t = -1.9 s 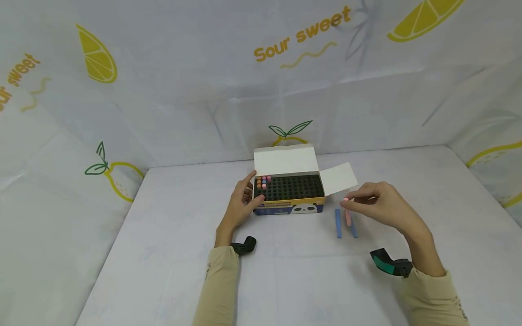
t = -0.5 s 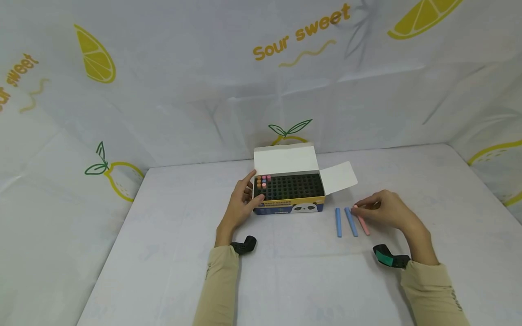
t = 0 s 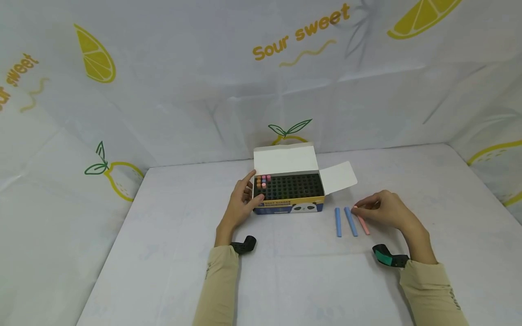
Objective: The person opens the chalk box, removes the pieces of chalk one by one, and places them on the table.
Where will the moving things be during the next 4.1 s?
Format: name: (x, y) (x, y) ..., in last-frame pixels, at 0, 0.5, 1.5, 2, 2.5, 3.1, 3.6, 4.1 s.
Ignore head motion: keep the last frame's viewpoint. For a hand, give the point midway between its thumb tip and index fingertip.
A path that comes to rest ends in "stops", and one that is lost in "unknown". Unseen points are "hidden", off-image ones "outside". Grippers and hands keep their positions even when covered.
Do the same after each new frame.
right hand: (361, 212) (361, 212) (374, 180) (342, 166) (292, 168) (273, 177) stops

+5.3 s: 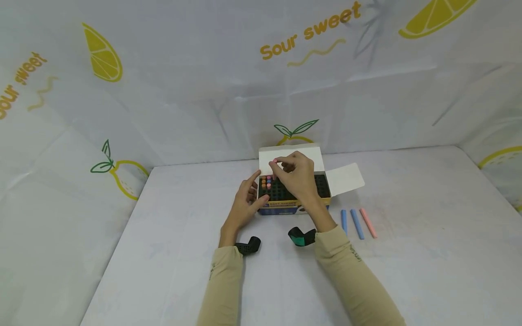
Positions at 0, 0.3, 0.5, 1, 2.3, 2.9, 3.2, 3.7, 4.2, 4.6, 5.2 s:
dark pink chalk stick: (275, 170) (280, 173) (285, 176) (303, 188) (378, 216) (379, 219) stops
right hand: (279, 164) (285, 165) (291, 170) (306, 183) (380, 207) (378, 207) (377, 207) (377, 210) (376, 210) (377, 208) (392, 183)

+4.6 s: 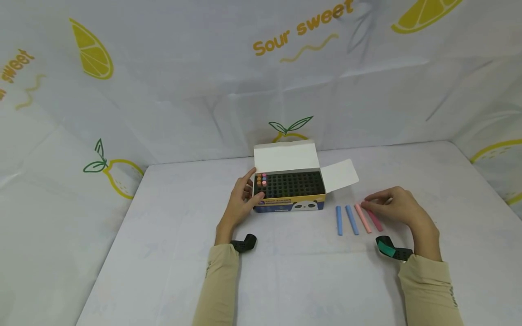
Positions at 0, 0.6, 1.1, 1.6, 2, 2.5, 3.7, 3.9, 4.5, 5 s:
right hand: (371, 204) (386, 179) (377, 164) (325, 164) (290, 168) (270, 176) (269, 182) (269, 179) (265, 177) (267, 169)

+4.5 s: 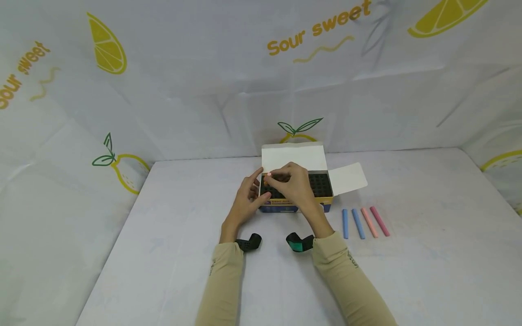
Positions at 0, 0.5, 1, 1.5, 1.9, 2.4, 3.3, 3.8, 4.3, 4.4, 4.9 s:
light pink chalk stick: (269, 177) (271, 175) (277, 176) (292, 182) (310, 184) (341, 187) (395, 208) (394, 216) stops
right hand: (273, 178) (275, 169) (282, 170) (296, 176) (315, 179) (347, 180) (399, 200) (397, 203) (392, 204) stops

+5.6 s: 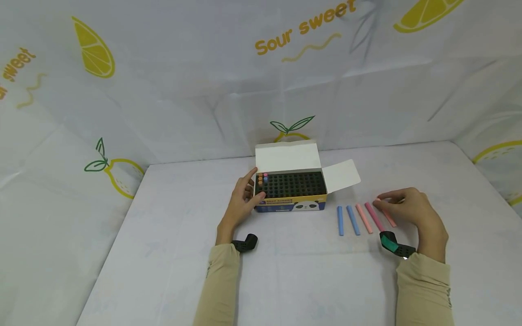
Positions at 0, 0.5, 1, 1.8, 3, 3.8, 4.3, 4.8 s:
right hand: (385, 202) (385, 191) (379, 167) (291, 172) (271, 180) (270, 176) (267, 175) (268, 167)

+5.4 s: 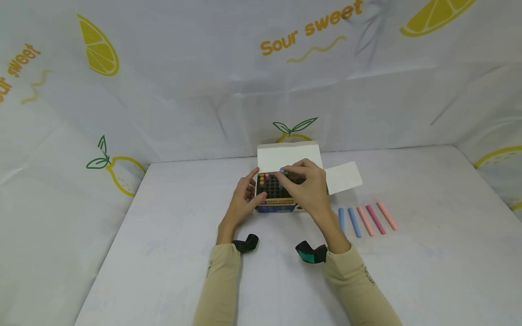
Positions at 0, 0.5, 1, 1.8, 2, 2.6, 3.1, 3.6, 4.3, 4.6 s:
blue-violet chalk stick: (281, 178) (297, 185) (331, 187) (398, 204) (401, 210) stops
right hand: (285, 174) (301, 179) (337, 179) (403, 193) (408, 199) (404, 194) (401, 200) (400, 201) (405, 192) (406, 183)

